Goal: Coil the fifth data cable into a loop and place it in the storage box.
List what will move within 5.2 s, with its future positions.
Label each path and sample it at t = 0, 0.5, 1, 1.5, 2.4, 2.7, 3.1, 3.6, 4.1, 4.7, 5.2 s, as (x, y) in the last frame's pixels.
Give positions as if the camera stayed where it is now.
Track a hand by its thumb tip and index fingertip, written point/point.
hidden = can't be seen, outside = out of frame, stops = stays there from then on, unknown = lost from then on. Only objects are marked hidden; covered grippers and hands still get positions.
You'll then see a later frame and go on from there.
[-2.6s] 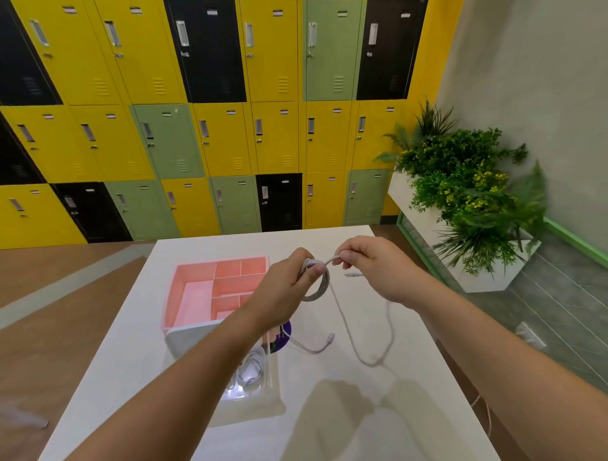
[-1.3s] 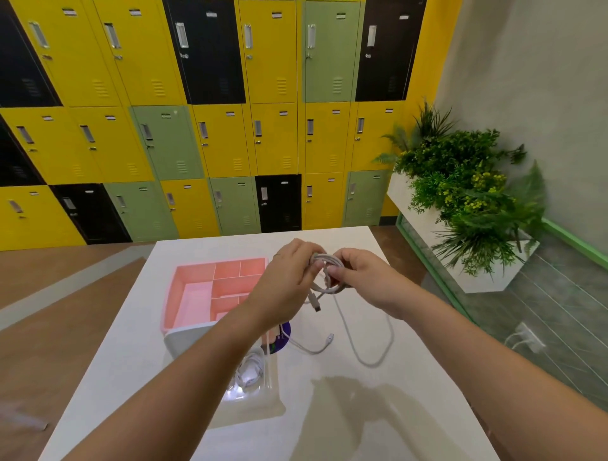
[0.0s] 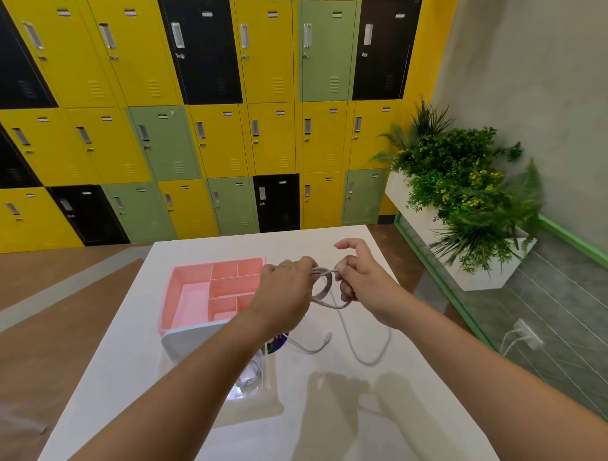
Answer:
light gray data cable: (324, 286) (312, 287) (315, 267) (319, 265) (319, 283) (322, 282) (324, 283) (321, 284) (317, 289) (325, 275) (323, 274)
left hand: (314, 268)/(316, 269) (313, 270)/(302, 284) (310, 244)/(307, 267) (311, 247)/(311, 256) (314, 268)/(309, 274) (323, 263)/(320, 280) (321, 262)/(319, 266) (315, 270)/(311, 266) (318, 272)/(309, 282) (319, 256)/(322, 268) (323, 260)/(328, 262)
right hand: (340, 265)/(332, 248) (337, 268)/(332, 267) (331, 252)/(324, 262) (328, 260)/(321, 252) (318, 287)/(321, 249) (326, 276)/(324, 249) (331, 271)/(325, 248) (329, 271)/(321, 259) (342, 267)/(334, 269) (330, 266)/(334, 265) (331, 266)/(333, 257)

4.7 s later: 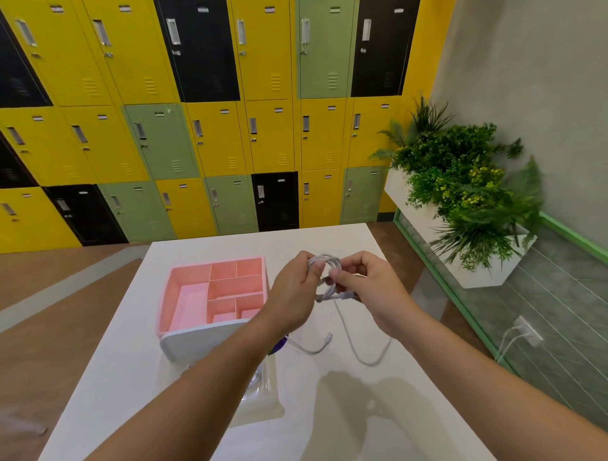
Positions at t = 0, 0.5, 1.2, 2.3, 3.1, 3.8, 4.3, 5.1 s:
left hand: (319, 257)/(323, 269) (323, 261)/(329, 263) (314, 249)/(324, 264) (328, 256)/(332, 268) (317, 259)/(321, 275) (321, 256)/(322, 277) (325, 261)/(324, 281) (331, 266)/(332, 283)
right hand: (331, 267)/(335, 266) (332, 267)/(334, 258) (341, 275)/(344, 272) (331, 278)/(342, 267) (343, 275)/(341, 278) (329, 277)/(323, 275) (328, 284)/(322, 270) (336, 292)/(329, 286)

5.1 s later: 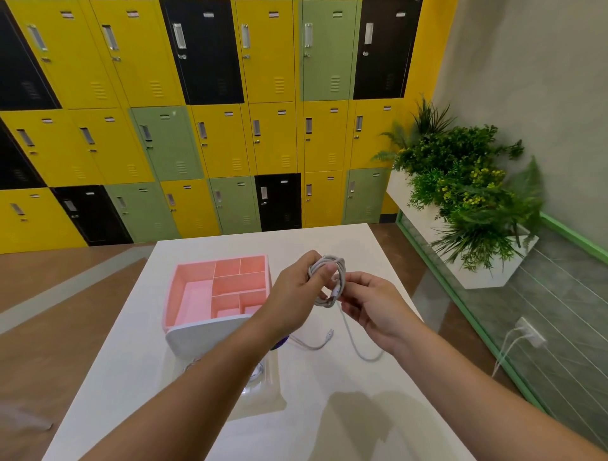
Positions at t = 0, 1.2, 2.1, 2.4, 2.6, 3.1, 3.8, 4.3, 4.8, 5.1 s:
light gray data cable: (328, 280) (318, 277) (339, 284) (336, 296) (322, 306) (241, 331) (218, 372) (219, 375) stops
left hand: (331, 260)/(332, 276) (309, 259)/(319, 275) (342, 272)/(339, 263) (333, 274)/(339, 280) (319, 285)/(323, 287) (232, 314)/(240, 318) (188, 380)/(202, 353) stops
right hand: (336, 285)/(329, 280) (331, 275)/(326, 261) (345, 281)/(339, 275) (350, 288)/(345, 281) (336, 300)/(329, 294) (255, 326)/(245, 325) (238, 374)/(229, 372) (230, 378)/(225, 352) (212, 381)/(225, 360) (211, 382)/(224, 360)

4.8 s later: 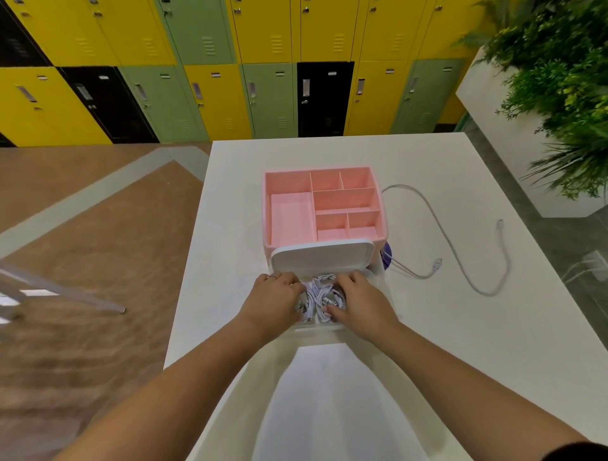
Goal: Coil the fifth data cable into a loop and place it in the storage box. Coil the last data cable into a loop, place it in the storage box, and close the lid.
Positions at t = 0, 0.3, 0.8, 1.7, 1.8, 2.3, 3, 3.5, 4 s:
light gray data cable: (435, 216) (435, 216) (435, 216) (435, 216) (435, 216) (439, 209) (464, 202) (482, 217) (466, 209)
left hand: (303, 306)/(308, 279) (304, 306)/(307, 280) (302, 301)/(309, 278) (435, 285)/(431, 275) (438, 288)/(429, 271) (432, 274)/(413, 270) (473, 246)/(480, 231) (498, 225)/(507, 247) (544, 164)/(565, 165)
right hand: (324, 305)/(332, 284) (322, 305)/(331, 284) (332, 296)/(334, 274) (473, 281)/(467, 276) (482, 282)/(472, 275) (482, 296)/(482, 286) (502, 257)/(495, 225) (519, 208)/(514, 207) (490, 218)/(483, 243)

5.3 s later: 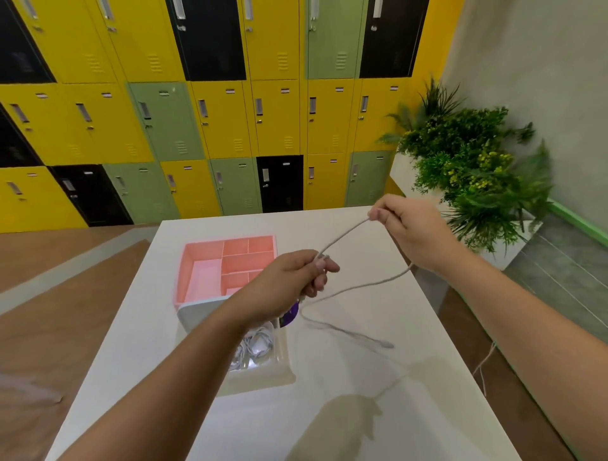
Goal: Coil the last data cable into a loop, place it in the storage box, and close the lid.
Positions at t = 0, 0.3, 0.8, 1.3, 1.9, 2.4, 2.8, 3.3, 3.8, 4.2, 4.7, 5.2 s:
light gray data cable: (347, 233) (325, 246) (325, 276) (337, 261) (326, 250) (321, 269) (333, 256) (324, 246) (314, 250) (330, 266) (336, 265) (323, 242)
left hand: (322, 257)/(337, 269) (318, 244)/(336, 232) (323, 267)/(333, 254) (328, 264)/(345, 277) (326, 239)/(341, 226) (316, 265)/(327, 264) (326, 254)/(342, 263) (319, 228)/(343, 231) (318, 250)/(325, 230) (344, 267)/(337, 282) (337, 245)/(349, 269) (316, 220)/(336, 217)
right hand: (371, 210)/(368, 218) (365, 257)/(361, 262) (336, 298)/(335, 296) (355, 238)/(358, 246) (329, 281)/(338, 307) (345, 258)/(350, 254) (351, 230)/(351, 236) (355, 257)/(350, 268) (326, 305)/(328, 305) (355, 253)/(355, 261) (359, 238)/(359, 239) (346, 289)/(340, 304)

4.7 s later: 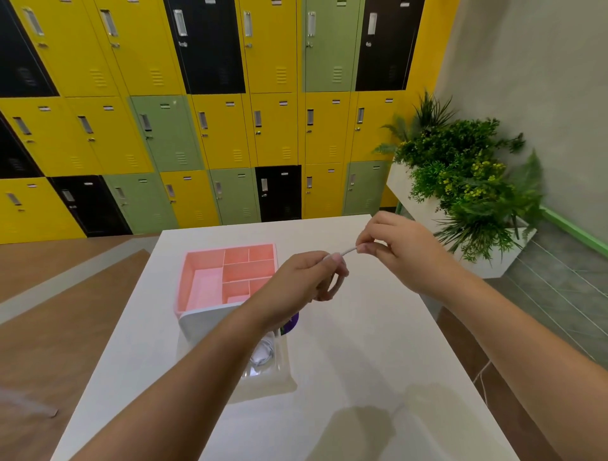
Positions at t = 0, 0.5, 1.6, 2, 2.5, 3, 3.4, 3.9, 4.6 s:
light gray data cable: (336, 272) (323, 249) (338, 275) (332, 278) (338, 280) (343, 289) (336, 284) (341, 287) (333, 288)
left hand: (337, 252)/(349, 275) (317, 228)/(335, 225) (341, 286)/(344, 293) (340, 283)/(341, 288) (338, 262)/(342, 257) (343, 271)/(351, 268) (340, 268)/(348, 264) (341, 271)/(351, 269) (335, 271)/(344, 268)
right hand: (358, 245)/(358, 246) (347, 296)/(340, 311) (346, 275)/(331, 264) (339, 273)/(339, 276) (342, 274)/(344, 281) (346, 285)/(349, 269) (343, 283)/(344, 268) (352, 262)/(343, 261) (347, 260)/(338, 257)

